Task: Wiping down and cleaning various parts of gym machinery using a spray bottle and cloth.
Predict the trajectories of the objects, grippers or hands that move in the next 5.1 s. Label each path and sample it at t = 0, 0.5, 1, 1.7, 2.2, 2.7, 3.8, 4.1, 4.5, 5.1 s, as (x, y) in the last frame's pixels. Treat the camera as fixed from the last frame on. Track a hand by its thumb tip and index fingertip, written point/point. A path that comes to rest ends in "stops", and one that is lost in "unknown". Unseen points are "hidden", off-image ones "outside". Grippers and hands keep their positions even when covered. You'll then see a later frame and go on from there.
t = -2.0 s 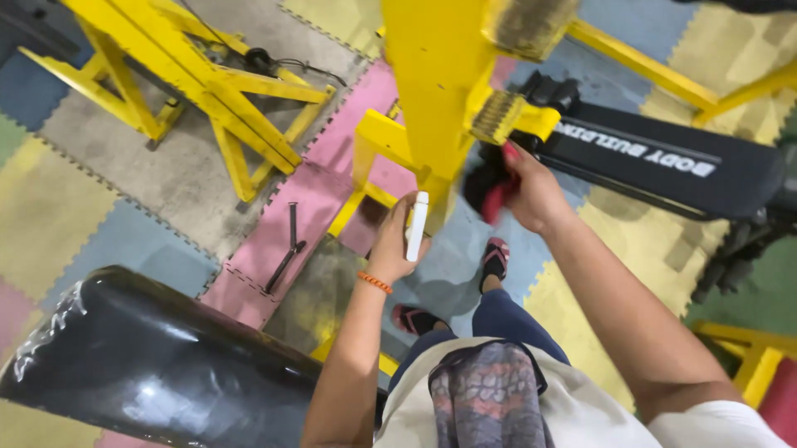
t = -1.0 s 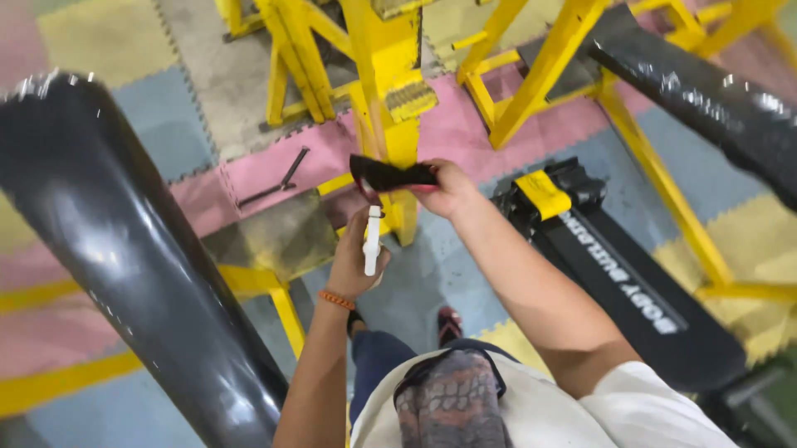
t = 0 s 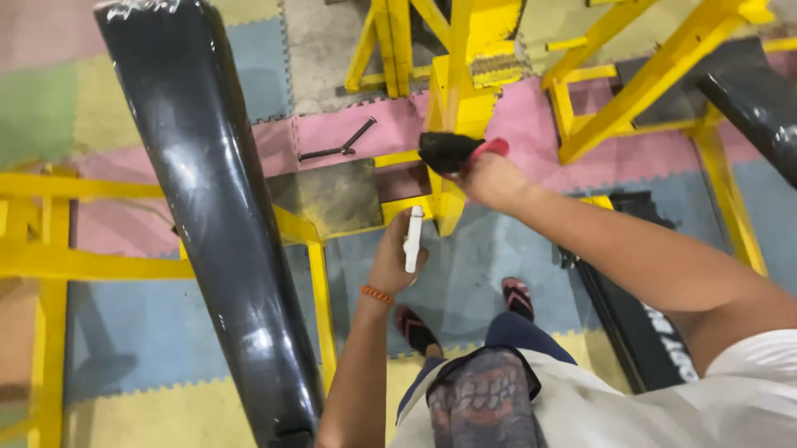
white spray bottle: (412, 240) (474, 248) (492, 267) (463, 258) (455, 263) (474, 258) (547, 192) (552, 145) (607, 96) (694, 82)
red and black cloth: (457, 152) (439, 130) (463, 171) (453, 204) (454, 215) (457, 206) (540, 24) outside outside (475, 45)
left hand: (423, 254)/(416, 213) (486, 255)/(463, 219) (506, 274)/(474, 242) (472, 260)/(443, 238) (461, 262)/(440, 247) (484, 256)/(457, 239) (564, 202)/(533, 158) (574, 154)/(548, 95) (663, 76)/(593, 40) (712, 54)/(679, 23)
right hand: (461, 175)/(465, 179) (479, 171)/(446, 147) (470, 200)/(463, 194) (455, 203)/(452, 195) (453, 218)/(452, 211) (471, 205)/(456, 204) (555, 20)/outside outside outside (458, 0)/(429, 32)

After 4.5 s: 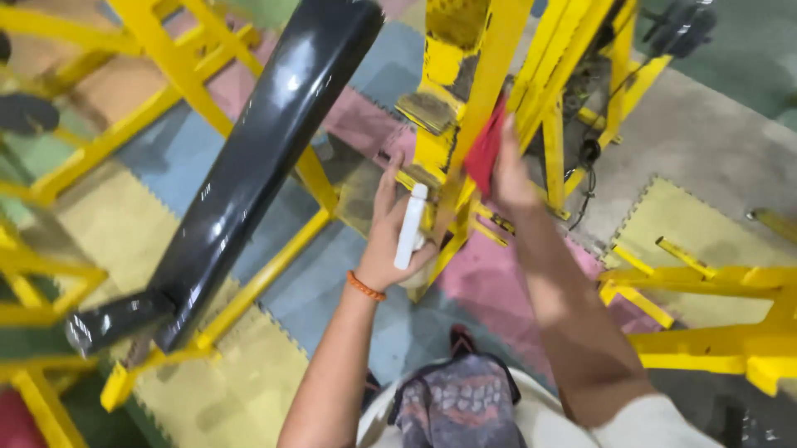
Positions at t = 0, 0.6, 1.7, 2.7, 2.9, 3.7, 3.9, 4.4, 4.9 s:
white spray bottle: (411, 228) (434, 254) (436, 224) (430, 232) (442, 226) (459, 219) (459, 220) (460, 221) (456, 226)
red and black cloth: (487, 147) (468, 164) (536, 138) (420, 131) (425, 129) (524, 105) (533, 36) (477, 72) (535, 16)
left hand: (445, 245)/(439, 194) (467, 254)/(455, 216) (456, 237)/(436, 184) (454, 237)/(443, 195) (465, 231)/(447, 185) (482, 213)/(465, 192) (481, 215)/(464, 195) (481, 220)/(464, 195) (484, 223)/(459, 201)
right hand: (512, 122)/(473, 132) (471, 127)/(448, 132) (542, 145)/(556, 107) (417, 132)/(434, 112) (427, 132)/(443, 117) (546, 101)/(532, 90) (569, 33)/(505, 30) (484, 87)/(479, 40) (554, 22)/(505, 32)

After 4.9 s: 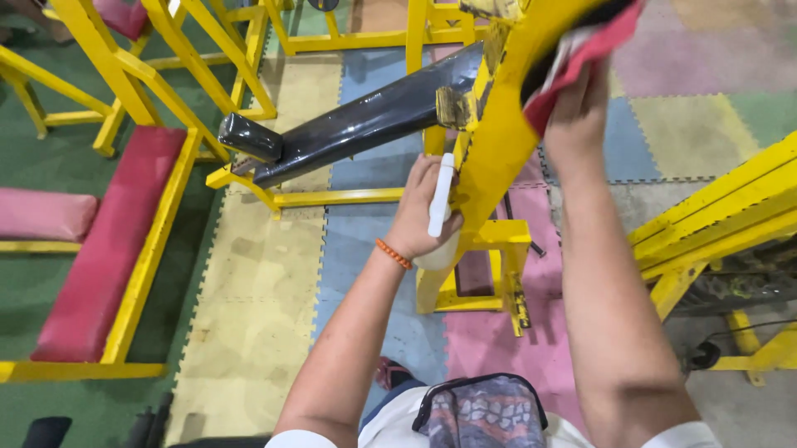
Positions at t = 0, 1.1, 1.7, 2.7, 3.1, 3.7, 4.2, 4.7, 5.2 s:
white spray bottle: (440, 200) (463, 210) (462, 211) (467, 215) (471, 222) stops
red and black cloth: (575, 60) (543, 57) (498, 189) (519, 55) (476, 39) (496, 60) (478, 216) (492, 178) (477, 235)
left hand: (463, 219)/(456, 184) (478, 217)/(463, 165) (475, 217)/(465, 171) (475, 220)/(463, 179) (474, 215)/(464, 187) (479, 209)/(466, 183) (489, 213)/(460, 186) (478, 224)/(462, 186) (485, 212)/(464, 189)
right hand: (579, 68)/(554, 63) (542, 61)/(587, 4) (504, 195)/(502, 154) (477, 98)/(497, 18) (450, 55)/outside (483, 97)/(472, 51) (473, 217)/(470, 196) (485, 180)/(499, 139) (475, 246)/(475, 214)

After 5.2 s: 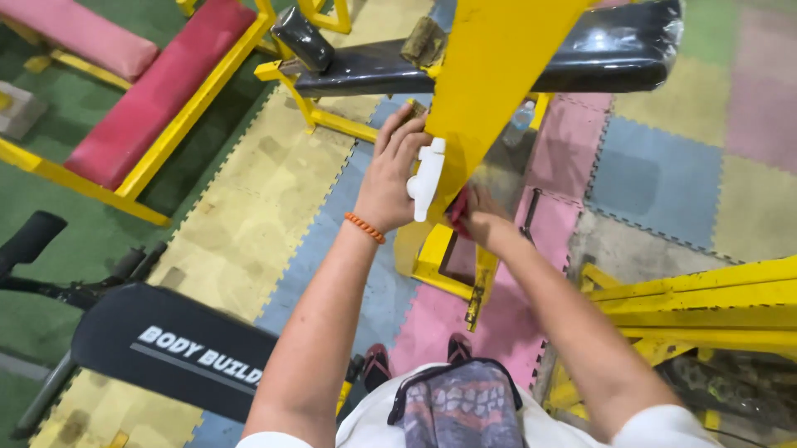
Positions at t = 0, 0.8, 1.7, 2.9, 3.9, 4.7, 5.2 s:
white spray bottle: (426, 180) (421, 187) (441, 225) (476, 260) (478, 265) (476, 267) (467, 253)
red and black cloth: (461, 212) (459, 229) (473, 228) (496, 232) (485, 273) (526, 254) (475, 220)
left hand: (445, 177)/(432, 144) (434, 175)/(426, 149) (452, 221)/(449, 198) (488, 263)/(483, 235) (487, 256)/(488, 233) (491, 273)/(482, 238) (484, 275)/(466, 228)
right hand: (453, 222)/(467, 190) (433, 245)/(459, 216) (480, 243)/(482, 210) (517, 208)/(490, 226) (485, 247)/(475, 257) (542, 223)/(533, 231) (478, 223)/(468, 204)

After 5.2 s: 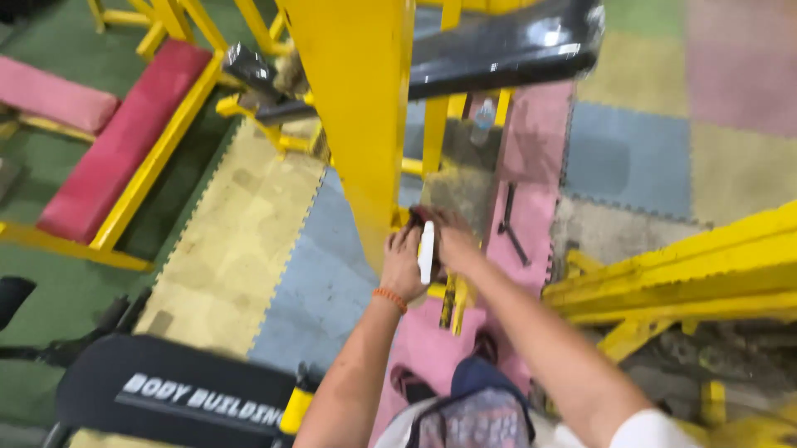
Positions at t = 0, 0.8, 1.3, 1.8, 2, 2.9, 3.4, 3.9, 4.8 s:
white spray bottle: (426, 253) (445, 258) (437, 254) (442, 290) (443, 310) (447, 329) (458, 363) (472, 349) (485, 322)
red and black cloth: (423, 220) (430, 220) (458, 229) (433, 233) (407, 229) (472, 281) (460, 315) (459, 302) (466, 261)
left hand: (444, 272)/(421, 228) (457, 263)/(433, 228) (457, 260)/(433, 230) (452, 287)/(422, 258) (457, 310)/(426, 280) (462, 334)/(435, 308) (473, 364)/(437, 344) (486, 353)/(452, 328) (496, 326)/(475, 295)
right hand: (426, 223)/(416, 206) (426, 204)/(433, 220) (459, 261)/(443, 233) (423, 243)/(409, 214) (417, 251)/(405, 205) (479, 290)/(477, 284) (467, 310)/(449, 309) (458, 313)/(453, 312) (480, 254)/(458, 245)

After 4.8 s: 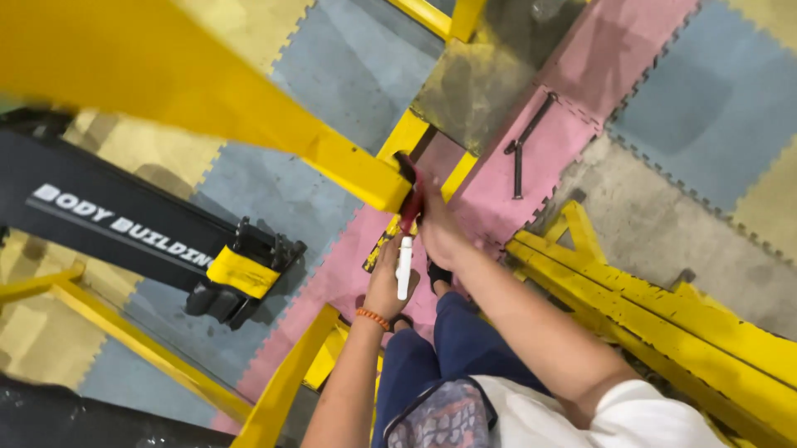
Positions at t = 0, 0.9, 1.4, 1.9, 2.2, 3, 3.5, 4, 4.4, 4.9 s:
white spray bottle: (403, 268) (424, 253) (425, 244) (433, 247) (433, 254) (392, 277) (346, 270) (355, 252) (425, 202) (500, 87)
red and black cloth: (411, 193) (426, 197) (419, 203) (445, 219) (432, 224) (434, 204) (371, 169) (430, 204) (513, 142) outside
left hand: (413, 276)/(406, 234) (431, 256)/(431, 224) (433, 247)/(435, 219) (435, 246)/(439, 220) (441, 255)/(445, 229) (411, 274)/(409, 240) (375, 264)/(360, 230) (381, 257)/(376, 217) (447, 225)/(451, 192) (511, 115)/(524, 69)
right hand: (428, 192)/(413, 167) (434, 192)/(420, 196) (432, 203)/(423, 204) (439, 220)/(433, 222) (428, 218)/(421, 217) (443, 181)/(448, 208) (377, 187)/(374, 140) (437, 200)/(430, 194) (543, 132)/(527, 136) outside

